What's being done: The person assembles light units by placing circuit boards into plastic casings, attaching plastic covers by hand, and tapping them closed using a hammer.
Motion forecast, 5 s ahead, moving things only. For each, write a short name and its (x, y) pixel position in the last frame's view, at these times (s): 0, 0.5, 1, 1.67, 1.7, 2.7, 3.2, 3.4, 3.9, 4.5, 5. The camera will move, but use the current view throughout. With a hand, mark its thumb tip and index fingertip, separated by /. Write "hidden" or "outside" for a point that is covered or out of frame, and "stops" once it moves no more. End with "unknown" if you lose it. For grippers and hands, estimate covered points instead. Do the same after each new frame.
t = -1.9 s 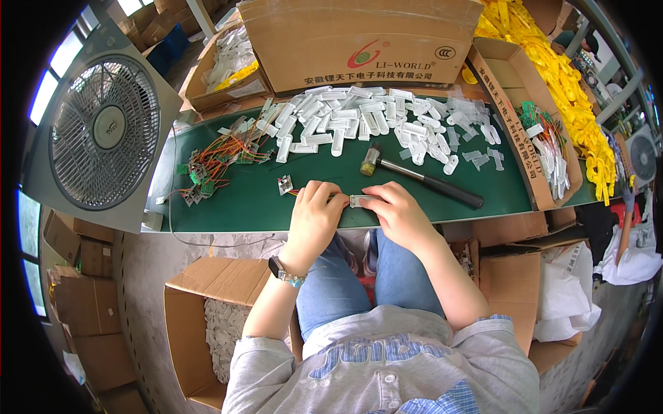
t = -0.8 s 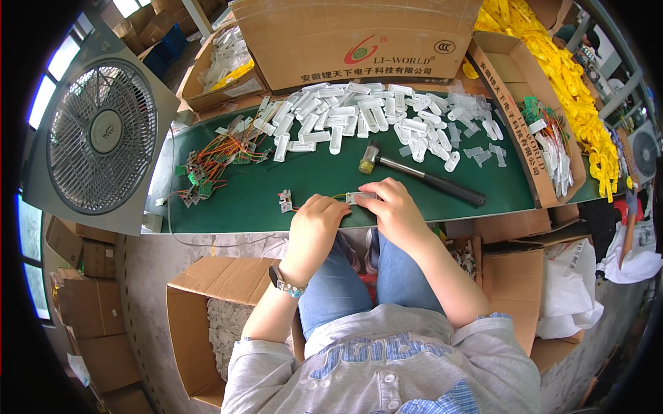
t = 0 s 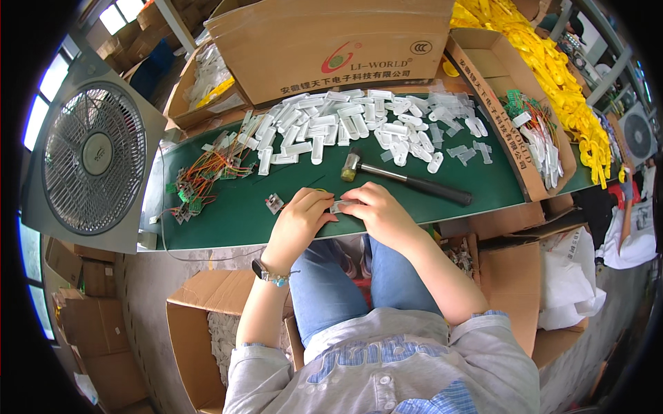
hammer with black handle: (406, 180) (406, 180) (406, 180) (406, 180) (406, 180) (406, 180) (411, 186) (413, 201) (419, 188) (405, 192) (398, 191)
clear plastic cover: hidden hidden (441, 100) (390, 205) (385, 203) hidden hidden hidden hidden hidden hidden
left hand: (332, 218)/(331, 202) (335, 219)/(337, 204) (340, 217)/(341, 202) (338, 222)/(340, 203) (338, 221)/(340, 201) (340, 219)/(336, 206) (340, 217)/(336, 204) (340, 217)/(337, 203) (342, 219)/(329, 194) (343, 220)/(328, 188) (341, 219)/(335, 198)
right hand: (353, 216)/(342, 208) (402, 142)/(400, 139) (445, 108)/(448, 97) (392, 212)/(389, 200) (389, 210)/(386, 198) (389, 199)/(393, 173) (442, 233)/(444, 214) (451, 247)/(452, 221) (441, 246)/(442, 217) (433, 229)/(434, 208) (426, 218)/(427, 205)

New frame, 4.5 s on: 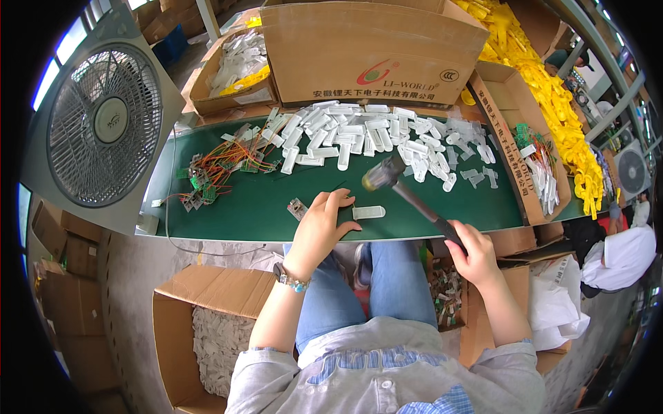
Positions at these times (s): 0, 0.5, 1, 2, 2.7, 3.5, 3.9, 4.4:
circuit board with orange wires: (298, 209) (297, 209) (322, 183) hidden hidden hidden hidden hidden
white plastic casing: (369, 212) (368, 212) (353, 189) hidden hidden hidden hidden hidden
white plastic casing: hidden hidden hidden (400, 119) (367, 182) (353, 214) (353, 217) (357, 212)
circuit board with orange wires: hidden hidden hidden hidden hidden (261, 142) (310, 195) (318, 185)
left hand: (357, 227)/(347, 194) (356, 226)/(353, 205) (317, 212)/(319, 198) (332, 209)/(336, 197) (336, 207)/(339, 196) (266, 153)/(261, 144) (263, 205)/(276, 199) (319, 187)/(315, 180)
right hand: (443, 242)/(446, 223) (435, 232)/(437, 220) (357, 201)/(349, 189) (408, 131)/(400, 125) (370, 187)/(368, 175) (360, 223)/(355, 211) (360, 225)/(355, 213) (364, 220)/(358, 200)

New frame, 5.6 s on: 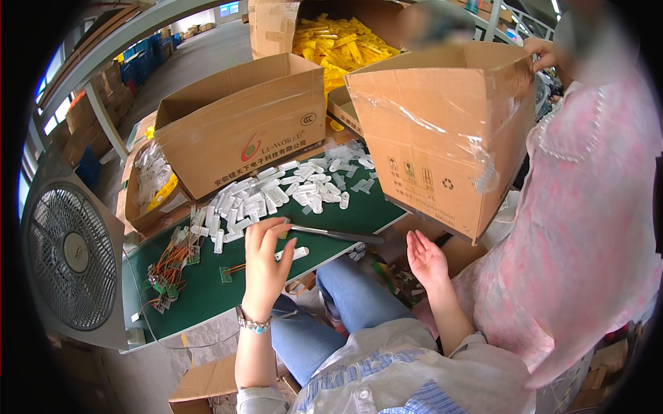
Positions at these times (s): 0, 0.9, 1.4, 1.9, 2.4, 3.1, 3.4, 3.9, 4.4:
left hand: (289, 242)/(287, 228) (278, 265)/(277, 256) (277, 263)/(275, 251) (277, 261)/(269, 245) (271, 259)/(263, 243) (266, 256)/(262, 244) (269, 257)/(267, 247) (269, 257)/(258, 242) (205, 224)/(217, 220)
right hand: (424, 238)/(415, 231) (366, 227)/(358, 227) (362, 223)/(351, 222) (355, 232)/(342, 233) (351, 249)/(339, 252) (340, 235)/(333, 218) (341, 230)/(332, 219) (340, 231)/(333, 214) unknown

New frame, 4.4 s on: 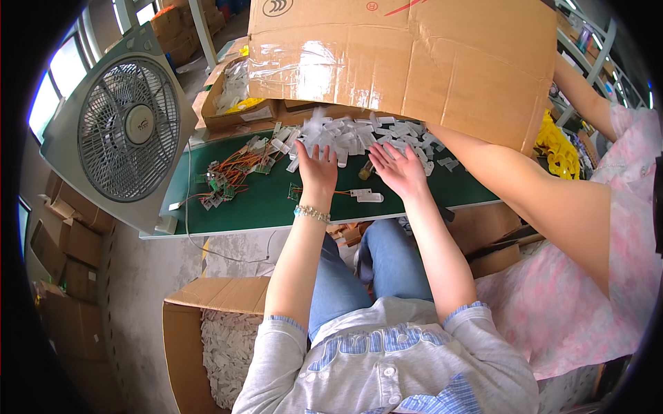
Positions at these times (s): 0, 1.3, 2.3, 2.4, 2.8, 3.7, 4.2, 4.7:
bunch of clear plastic covers: hidden (321, 145) (433, 128) (430, 128) hidden hidden hidden hidden
bunch of clear plastic covers: hidden hidden hidden hidden (302, 146) (423, 133) hidden hidden
bunch of clear plastic covers: hidden hidden hidden hidden hidden hidden (300, 151) (395, 114)
left hand: (293, 139)/(301, 143) (313, 188)/(315, 181) (318, 197)/(320, 187) (318, 197)/(320, 187) (317, 198)/(319, 187) (315, 196)/(318, 188) stops

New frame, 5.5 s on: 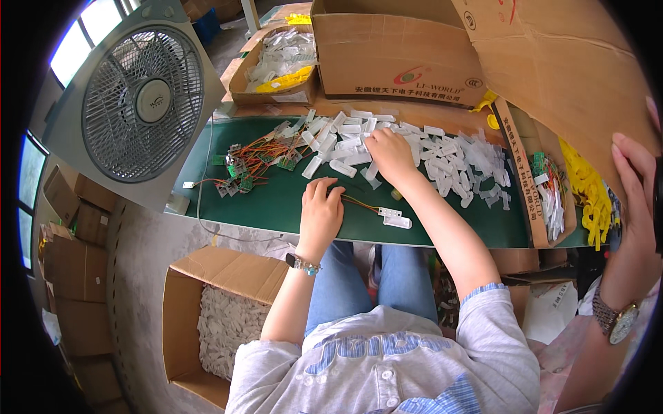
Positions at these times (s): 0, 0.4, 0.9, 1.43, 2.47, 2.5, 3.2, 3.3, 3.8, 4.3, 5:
circuit board with orange wires: (358, 203) (358, 203) (358, 203) (358, 203) (340, 199) (340, 200) (349, 200) (348, 200) (348, 201) (346, 200) (339, 198)
left hand: (337, 200)/(340, 189) (336, 200)/(339, 189) (336, 197)/(340, 189) (337, 195)/(340, 187) (385, 230)/(386, 210) (385, 230)/(386, 211) (382, 232)/(392, 221) (382, 233)/(392, 222) (381, 236)/(393, 224) (368, 230)/(377, 220) (374, 223)/(375, 220)
right hand: (373, 151)/(371, 147) (438, 223)/(439, 197) (394, 149)/(400, 144) (485, 176)/(487, 170) (475, 208)/(480, 206) (473, 208)/(478, 205) (424, 236)/(422, 223) (412, 236)/(410, 221) (405, 230)/(402, 217) (408, 234)/(398, 224) (402, 234)/(395, 224)

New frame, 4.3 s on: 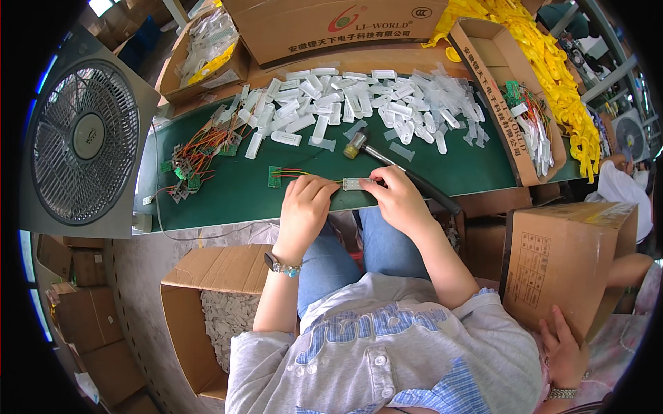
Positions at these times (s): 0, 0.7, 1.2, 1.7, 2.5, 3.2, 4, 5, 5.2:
white plastic casing: (357, 184) (354, 183) (348, 181) (347, 179) (345, 178) (353, 176) (344, 183) (349, 183) (350, 183)
clear plastic cover: hidden hidden hidden hidden hidden (370, 168) (348, 183) hidden hidden
left hand: (330, 198)/(337, 185) (335, 189)/(334, 186) (329, 203)/(331, 196) (334, 194)/(334, 168) (340, 191)/(341, 174) (343, 192)/(343, 176) (338, 197)/(335, 170) (337, 196)/(335, 183) (338, 196)/(337, 183)
right hand: (376, 193)/(363, 184) (370, 194)/(358, 185) (360, 193)/(351, 182) (361, 189)/(350, 180) (357, 182)/(351, 176) (379, 169)/(371, 160) (360, 188)/(355, 175) (375, 193)/(378, 174) (422, 195)/(436, 185)

